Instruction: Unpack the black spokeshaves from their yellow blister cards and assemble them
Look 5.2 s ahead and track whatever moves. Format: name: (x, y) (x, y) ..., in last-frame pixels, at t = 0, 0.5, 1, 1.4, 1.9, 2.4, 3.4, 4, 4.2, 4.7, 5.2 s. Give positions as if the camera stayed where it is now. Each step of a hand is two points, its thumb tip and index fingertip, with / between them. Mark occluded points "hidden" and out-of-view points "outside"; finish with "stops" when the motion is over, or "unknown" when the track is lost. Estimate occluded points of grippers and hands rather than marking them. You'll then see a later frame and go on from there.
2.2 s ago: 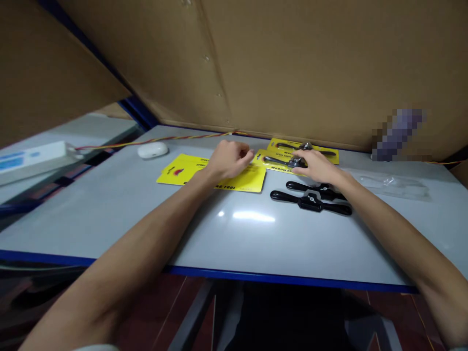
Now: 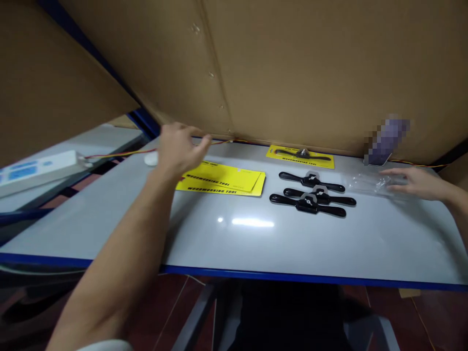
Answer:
black spokeshave: (307, 205) (307, 205) (307, 205) (307, 205) (307, 205) (305, 206) (305, 214) stops
black spokeshave: (320, 196) (320, 196) (320, 196) (320, 196) (315, 197) (314, 197) (307, 203) stops
black spokeshave: (311, 181) (311, 181) (309, 184) (311, 186) (311, 189) (311, 189) (309, 193) stops
black spokeshave: (303, 154) (303, 154) (303, 154) (303, 154) (303, 154) (303, 154) (300, 155) (292, 164) (296, 164) stops
yellow backing card: (301, 157) (301, 157) (301, 157) (301, 157) (301, 157) (301, 157) (295, 157) (282, 163) stops
clear plastic blister: (303, 154) (303, 154) (303, 154) (303, 154) (303, 154) (303, 154) (300, 155) (291, 163) (295, 163) stops
left hand: (212, 139)/(206, 136) (267, 176)/(264, 170) (269, 176)/(264, 174) (274, 176)/(273, 174) (292, 210)/(304, 198) (288, 209)/(298, 199) (256, 158)/(243, 170) (252, 152)/(269, 149) (258, 152)/(268, 150) (266, 157)/(268, 157) (256, 140)/(258, 151)
right hand: (386, 186)/(378, 176) (369, 174)/(360, 164) (317, 195)/(312, 180) (312, 195)/(309, 180) (315, 195)/(308, 184) (317, 200)/(309, 185) (297, 162)/(296, 151) (291, 174)/(287, 159) (294, 175)/(292, 161) (297, 175)/(294, 161) (297, 174)/(296, 160)

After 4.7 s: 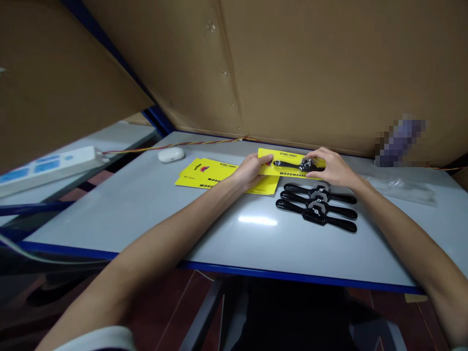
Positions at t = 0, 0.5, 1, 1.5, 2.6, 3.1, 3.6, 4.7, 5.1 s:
black spokeshave: (307, 165) (306, 164) (310, 173) (312, 178) stops
yellow backing card: (296, 164) (293, 162) (248, 157) (230, 155) (222, 165) (227, 175) (223, 182) (231, 182) (231, 182)
clear plastic blister: (307, 165) (306, 164) (310, 171) (341, 158) (389, 188) stops
left hand: (276, 157)/(278, 156) (266, 139)/(268, 150) (221, 134)/(221, 140) (198, 134)/(193, 136) (256, 153)/(251, 157) (282, 174)/(275, 159) (278, 177)/(280, 168) (303, 218)/(299, 222) (301, 215)/(295, 219)
right hand: (306, 175)/(304, 161) (306, 174)/(306, 160) (309, 179)/(309, 166) (341, 165)/(341, 150) (376, 183)/(367, 174) (351, 202)/(341, 199) (314, 211)/(311, 213) (316, 215)/(309, 217) (318, 218)/(312, 226)

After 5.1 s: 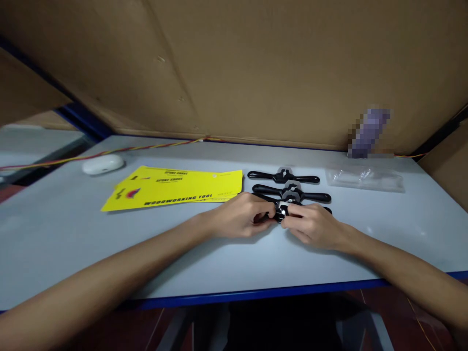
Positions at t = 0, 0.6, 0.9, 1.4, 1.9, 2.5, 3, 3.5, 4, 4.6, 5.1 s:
left hand: (272, 219)/(267, 225) (272, 219)/(271, 220) (272, 217)/(270, 211) (272, 218)/(281, 204) (273, 217)/(282, 203) (274, 218)/(282, 203) (272, 217)/(281, 203) (273, 219)/(281, 205) (272, 218)/(280, 204) (272, 218)/(281, 204) (273, 218)/(282, 199)
right hand: (292, 220)/(287, 229) (298, 207)/(294, 212) (297, 213)/(290, 220) (296, 208)/(293, 212) (287, 213)/(286, 216) (284, 216)/(283, 210) (281, 222)/(287, 226) (294, 207)/(290, 216) (287, 215)/(281, 211) (286, 213)/(284, 213) (287, 218)/(289, 221)

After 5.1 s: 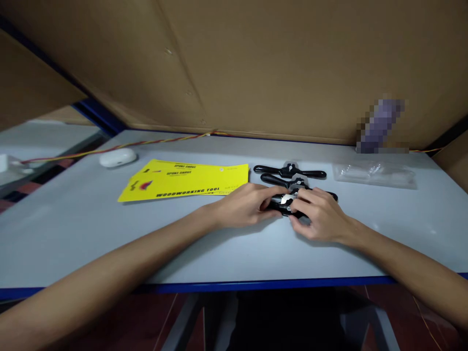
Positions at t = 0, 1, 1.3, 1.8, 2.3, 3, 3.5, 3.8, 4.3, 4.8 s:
silver wing screw: (290, 207) (287, 207) (289, 210) (288, 226) stops
left hand: (278, 212)/(288, 194) (281, 212)/(281, 187) (282, 213)/(282, 188) (283, 213)/(284, 190) (281, 216)/(286, 194) (275, 201)/(287, 190) (277, 202)/(286, 189) (278, 201)/(284, 193) (287, 208)/(276, 208) (277, 201)/(282, 193)
right hand: (292, 213)/(294, 216) (293, 213)/(290, 212) (292, 213)/(291, 214) (306, 192)/(303, 190) (303, 193)/(302, 196) (304, 194)/(301, 193) (304, 190)/(302, 198) (303, 191)/(301, 197) (302, 193)/(298, 185) (303, 194)/(299, 187)

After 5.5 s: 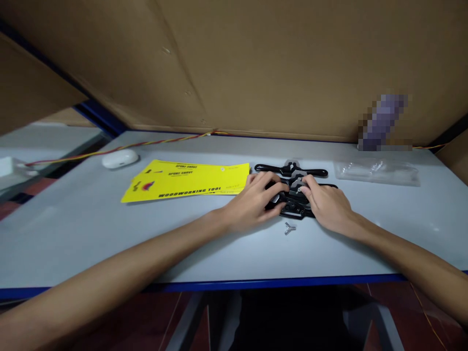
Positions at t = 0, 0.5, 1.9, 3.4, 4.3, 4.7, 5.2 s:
right hand: (304, 187)/(301, 186) (298, 196)/(298, 187) (298, 203)/(297, 196) (297, 206)/(294, 198) (297, 207)/(295, 203) (297, 206)/(292, 187) (303, 193)/(299, 192)

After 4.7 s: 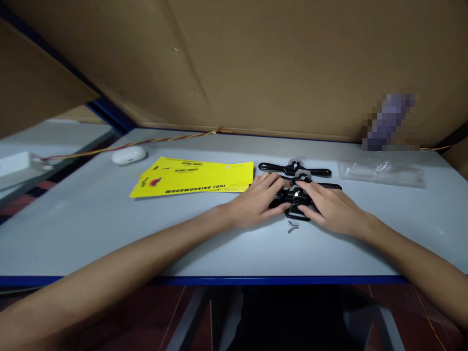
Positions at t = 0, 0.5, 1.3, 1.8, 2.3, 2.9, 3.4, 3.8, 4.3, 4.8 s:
left hand: (289, 203)/(289, 191) (289, 205)/(295, 185) (287, 204)/(292, 196) (287, 203)/(296, 193) (292, 204)/(298, 199) (291, 193)/(292, 196) (277, 188)/(274, 190) (277, 180)/(277, 184) (288, 194)/(285, 186) (289, 195)/(289, 186)
right hand: (300, 205)/(296, 186) (306, 192)/(303, 191) (313, 184)/(310, 183) (306, 196)/(306, 194) (308, 196)/(304, 195) (312, 189)/(310, 198) (318, 185)/(312, 184) (317, 179)/(315, 179) (297, 176)/(310, 187) (296, 177)/(305, 186)

